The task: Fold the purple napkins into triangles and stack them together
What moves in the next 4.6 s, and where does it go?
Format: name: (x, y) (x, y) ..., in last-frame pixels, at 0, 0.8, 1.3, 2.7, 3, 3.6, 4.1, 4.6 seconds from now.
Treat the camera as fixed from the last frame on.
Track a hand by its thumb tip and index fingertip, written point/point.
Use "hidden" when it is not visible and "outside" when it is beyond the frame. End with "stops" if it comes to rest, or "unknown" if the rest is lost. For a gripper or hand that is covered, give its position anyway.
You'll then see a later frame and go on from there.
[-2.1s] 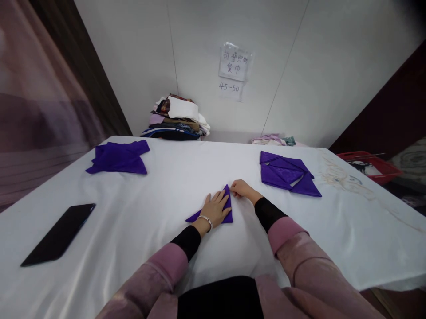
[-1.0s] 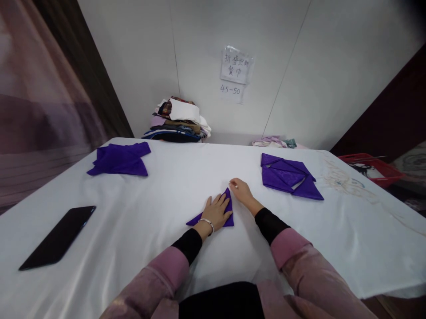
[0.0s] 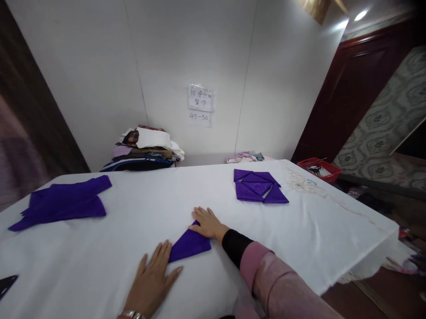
purple triangular folded napkin: (190, 243) (190, 243) (190, 243) (190, 243) (190, 243) (190, 243) (187, 238) (179, 239)
left hand: (177, 270)/(170, 246) (185, 265)/(181, 244) (172, 273)/(169, 256) (185, 274)/(180, 248) (162, 292)/(162, 271) (178, 251)/(190, 236) (172, 247)/(184, 236) (165, 248)/(178, 240)
right hand: (188, 228)/(190, 214) (189, 226)/(190, 213) (189, 227)/(190, 213) (189, 227)/(191, 213) (189, 227)/(191, 213) (190, 226)/(191, 214) (199, 227)/(193, 219) (203, 238)/(202, 239)

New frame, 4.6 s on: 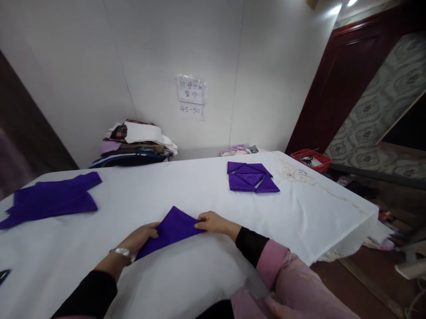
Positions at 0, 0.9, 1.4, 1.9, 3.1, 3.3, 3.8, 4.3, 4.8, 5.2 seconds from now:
left hand: (159, 236)/(173, 228) (186, 236)/(189, 222) (186, 235)/(188, 222) (188, 235)/(188, 222) (139, 253)/(141, 239) (131, 257)/(133, 247) (139, 258)/(145, 253) (180, 236)/(179, 222) (182, 235)/(179, 221) (182, 235)/(177, 219)
right hand: (196, 226)/(196, 227) (200, 220)/(199, 215) (207, 224)/(206, 221) (205, 230)/(208, 234) (174, 253)/(181, 227) (174, 254)/(181, 227) (172, 254)/(180, 227) (172, 252)/(177, 224) (183, 255)/(186, 226) (200, 256)/(201, 227)

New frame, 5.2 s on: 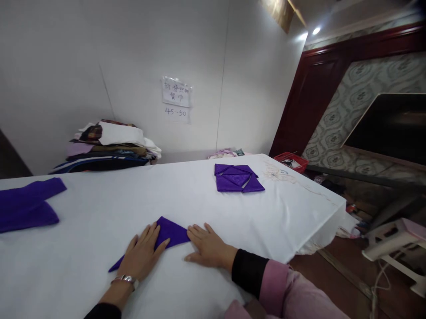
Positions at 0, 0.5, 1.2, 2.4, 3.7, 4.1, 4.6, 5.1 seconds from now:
left hand: (165, 243)/(160, 226) (165, 242)/(160, 225) (166, 241)/(161, 226) (167, 242)/(159, 229) (175, 246)/(172, 230) (174, 246)/(172, 231) (161, 261)/(168, 236) (143, 261)/(157, 241)
right hand: (186, 262)/(187, 232) (187, 260)/(188, 232) (168, 228)/(171, 221) (183, 235)/(183, 224) (195, 224)/(192, 223) (197, 222)/(194, 221) (186, 252)/(179, 240) (188, 251)/(180, 238)

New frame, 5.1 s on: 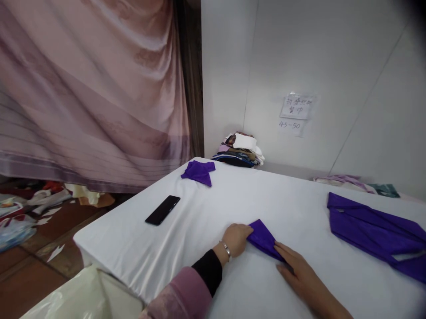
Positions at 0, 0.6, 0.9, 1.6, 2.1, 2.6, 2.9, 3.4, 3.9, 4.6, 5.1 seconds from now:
purple triangular folded napkin: (261, 239) (261, 248) (254, 253) stops
left hand: (244, 239)/(255, 231) (246, 239)/(246, 242) (244, 240)/(238, 241) (266, 248)/(266, 237) (263, 243)/(266, 235) (265, 244)/(268, 237) (272, 252)/(276, 241) (284, 274)/(282, 249) (279, 269)/(283, 246) (232, 247)/(232, 228) (232, 247)/(250, 244)
right hand: (279, 265)/(273, 245) (293, 245)/(287, 236) (289, 242)/(283, 239) (282, 246)/(280, 237) (287, 245)/(287, 251) (278, 241)/(283, 250) (280, 242)/(285, 250) (283, 242)/(281, 240) (269, 257)/(270, 235) (268, 262)/(270, 239) (274, 262)/(269, 236)

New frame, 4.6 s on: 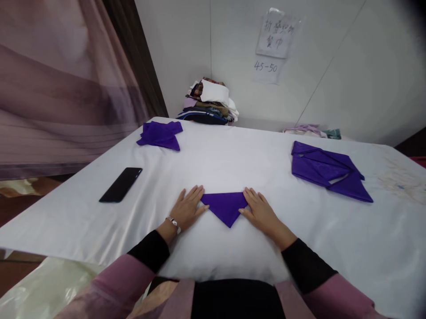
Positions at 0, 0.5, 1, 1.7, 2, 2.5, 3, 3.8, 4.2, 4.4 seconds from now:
purple triangular folded napkin: (226, 206) (226, 206) (232, 194) (237, 190) (239, 189) (255, 173) (268, 163) (285, 150) stops
left hand: (207, 205)/(206, 190) (206, 206)/(224, 200) (218, 188)/(218, 178) (230, 186)/(221, 170) (233, 184)/(223, 166) (242, 172)/(236, 159) (243, 182)/(244, 172) (242, 182)/(245, 174) stops
right hand: (240, 210)/(242, 191) (245, 209)/(241, 190) (251, 203)/(250, 190) (251, 209)/(253, 194) (252, 196)/(254, 181) (262, 172)/(262, 167) unknown

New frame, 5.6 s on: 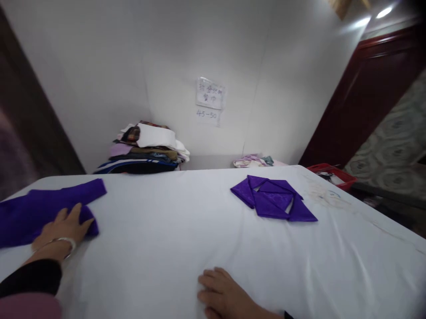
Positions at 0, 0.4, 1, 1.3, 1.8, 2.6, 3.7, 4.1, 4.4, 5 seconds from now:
purple cloth napkin: (53, 215) (33, 230) (77, 262) (214, 295) outside outside (233, 317) outside outside outside
left hand: (88, 212)/(75, 205) (80, 222)/(71, 225) (115, 236)/(120, 237) (226, 317)/(225, 314) (205, 284)/(197, 264) outside/(239, 306) (164, 284)/(157, 281) (87, 290)/(75, 281) outside (98, 299)/(85, 285)

